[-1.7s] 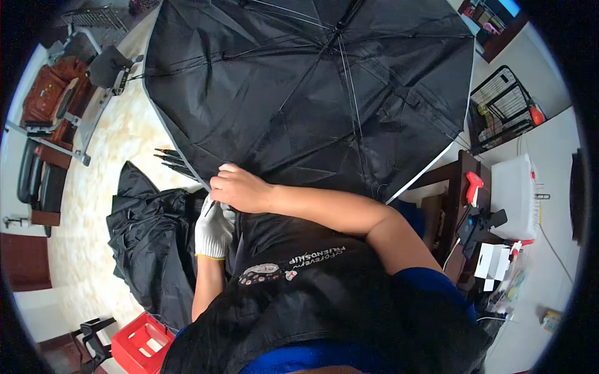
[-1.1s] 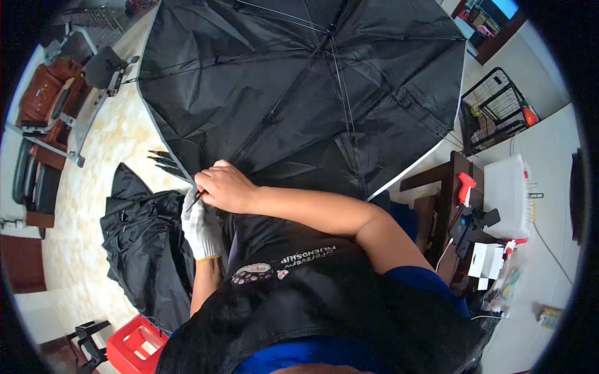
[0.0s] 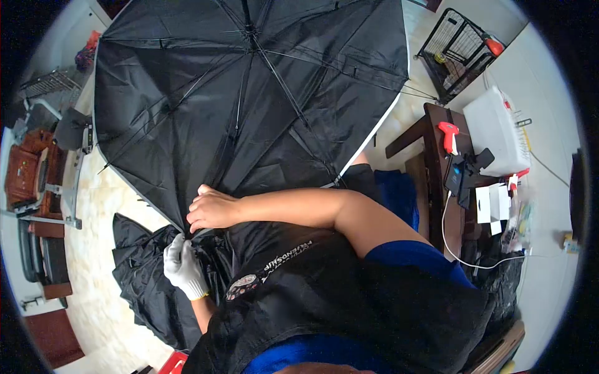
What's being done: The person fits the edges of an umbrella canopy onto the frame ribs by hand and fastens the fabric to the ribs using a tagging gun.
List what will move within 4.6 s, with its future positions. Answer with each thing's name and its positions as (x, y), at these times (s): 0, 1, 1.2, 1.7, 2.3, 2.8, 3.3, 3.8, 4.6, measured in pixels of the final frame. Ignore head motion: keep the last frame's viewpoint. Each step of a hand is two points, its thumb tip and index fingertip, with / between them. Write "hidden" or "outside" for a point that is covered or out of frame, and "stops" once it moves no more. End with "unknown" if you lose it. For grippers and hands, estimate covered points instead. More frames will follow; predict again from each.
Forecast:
open black umbrella: (245, 84) (270, 77) (270, 75) (241, 57) (259, 95) (256, 105) (247, 92) (250, 79) (247, 96)
left hand: (187, 243)/(181, 236) (277, 116)/(253, 96) (293, 58)/(261, 60) (207, 37)/(203, 25) (227, 78)/(223, 64) (366, 199)/(365, 195) (360, 199)/(361, 193) stops
right hand: (194, 234)/(199, 227) (390, 127)/(393, 137) (403, 86)/(397, 86) (394, 102)/(394, 105) (374, 216)/(379, 210) (379, 215)/(379, 215) (378, 209)/(376, 209) (378, 207)/(377, 209) (381, 204)/(380, 203)

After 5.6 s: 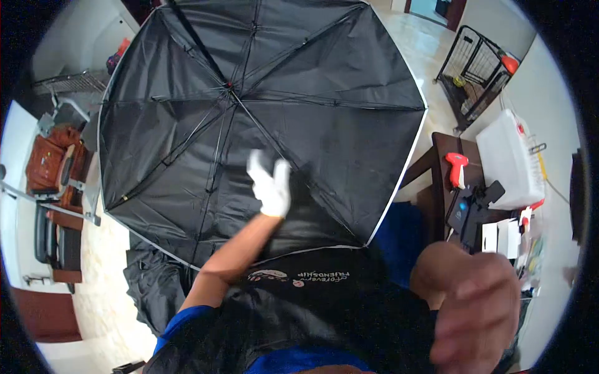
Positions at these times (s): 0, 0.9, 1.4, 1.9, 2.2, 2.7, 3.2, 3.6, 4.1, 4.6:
open black umbrella: (248, 117) (233, 80) (241, 112) (232, 139) (236, 147) (235, 140) (239, 131) (242, 127) (243, 116) (222, 97)
left hand: (285, 164)/(258, 153) (210, 40)/(208, 53) (219, 69)/(207, 70) (299, 162)/(299, 147) (343, 238)/(336, 230) (347, 236)/(344, 235) (347, 233)/(339, 226) (346, 233)/(339, 226) (240, 100)/(231, 114) (206, 62)/(195, 68)
right hand: (436, 355)/(437, 347) (419, 119)/(437, 118) (345, 217)/(350, 215) (348, 226)/(355, 220) (354, 238)/(364, 235) (364, 247)/(362, 244) (360, 238)/(362, 237) (357, 238)/(360, 234) (369, 216)/(367, 197) (464, 228)/(456, 231)

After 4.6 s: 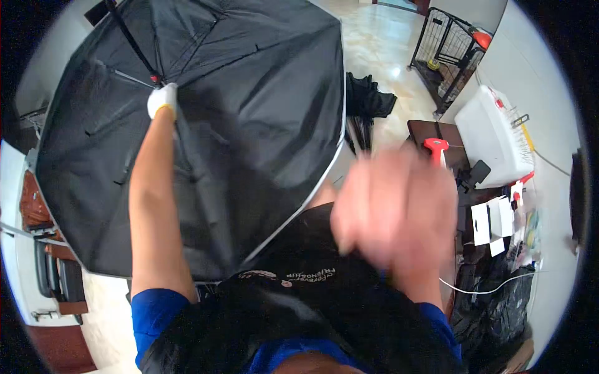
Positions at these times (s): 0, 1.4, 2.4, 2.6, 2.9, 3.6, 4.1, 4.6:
open black umbrella: (192, 117) (201, 149) (198, 147) (199, 150) (201, 159) (209, 163) (206, 155) (216, 126)
left hand: (173, 85)/(163, 92) (316, 216)/(304, 206) (314, 215)/(301, 207) (313, 215)/(301, 208) (261, 209)/(246, 184) (242, 196)/(246, 197) (238, 192)/(245, 193) (234, 185)/(238, 187)
right hand: (394, 240)/(386, 243) (330, 233)/(331, 228) (336, 225)/(335, 225) (335, 225)/(335, 225) (341, 219)/(342, 220) (322, 164)/(309, 149) (288, 220)/(283, 215) (275, 256)/(277, 251)

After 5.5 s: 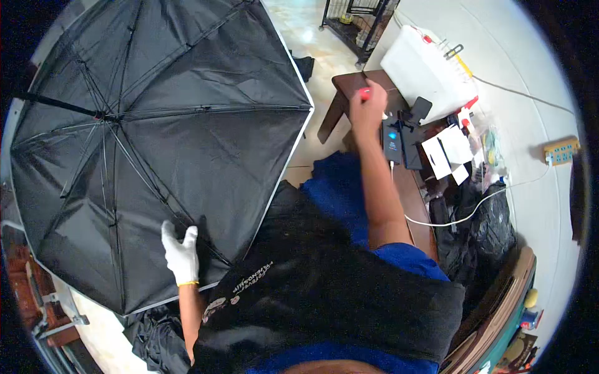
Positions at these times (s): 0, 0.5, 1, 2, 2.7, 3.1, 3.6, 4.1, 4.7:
open black umbrella: (145, 136) (168, 186) (167, 197) (167, 191) (170, 194) (172, 195) (170, 195) (165, 182) (140, 171)
red tagging gun: (365, 94) (394, 73) (190, 147) (206, 174) (214, 166) (215, 178) (213, 178) (209, 178) (332, 125)
left hand: (191, 229)/(165, 223) (182, 202)/(174, 204) (180, 199)/(175, 199) (178, 199)/(179, 196) (188, 201)/(183, 196) (187, 204)/(186, 199) (185, 205)/(186, 198) (193, 203)/(188, 196) (106, 243)/(102, 222)
right hand: (358, 92)/(370, 81) (369, 75)/(372, 68) (176, 165)/(173, 166) (192, 188)/(190, 186) (194, 181)/(192, 183) (201, 193)/(200, 193) (197, 194)/(197, 194) (197, 194)/(198, 196) (283, 136)/(286, 125)

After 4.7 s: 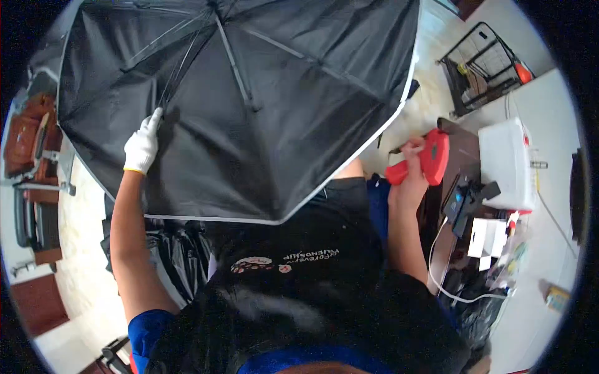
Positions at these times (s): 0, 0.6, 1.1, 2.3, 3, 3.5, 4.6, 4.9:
open black umbrella: (229, 84) (245, 85) (255, 79) (258, 116) (246, 124) stops
red tagging gun: (429, 159) (399, 136) (406, 127) (361, 80) (271, 123) (270, 122) (273, 130) (274, 130)
left hand: (150, 132)/(158, 109) (349, 139)/(362, 120) (378, 125)/(376, 120) (270, 143)/(246, 129) (249, 136)/(248, 136) stops
right hand: (408, 147)/(415, 139) (392, 129)/(388, 123) (398, 121)/(396, 118) (354, 73)/(334, 70) (266, 130)/(266, 126) (265, 128)/(262, 128) (267, 140)/(264, 141) (267, 141)/(265, 142)

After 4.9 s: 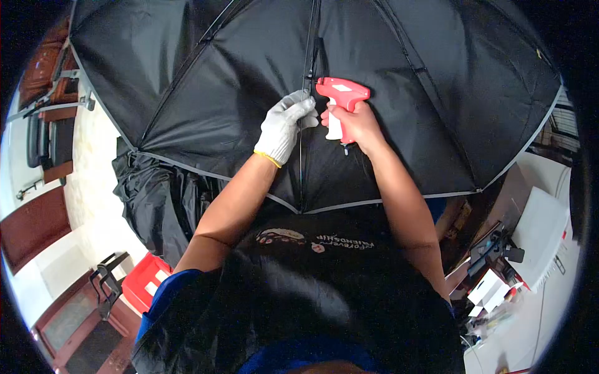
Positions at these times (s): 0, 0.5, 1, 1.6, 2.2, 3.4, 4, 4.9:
open black umbrella: (304, 79) (307, 81) (315, 65) (307, 79) (310, 81) (308, 85) (307, 85) (322, 43)
red tagging gun: (343, 96) (340, 96) (465, 163) (399, 91) (347, 88) (353, 96) (346, 105) (349, 103)
left hand: (310, 101)/(309, 95) (312, 104)/(320, 97) (261, 75)/(254, 40) (227, 54)/(219, 24) (313, 97)/(311, 93) (316, 117)/(316, 107) (313, 121)/(313, 109) (307, 125)/(297, 90)
right hand: (331, 107)/(326, 105) (327, 105)/(323, 107) (444, 169)/(435, 137) (393, 101)/(382, 88) (336, 98)/(336, 94) (345, 105)/(336, 102) (335, 116)/(329, 112) (338, 111)/(330, 107)

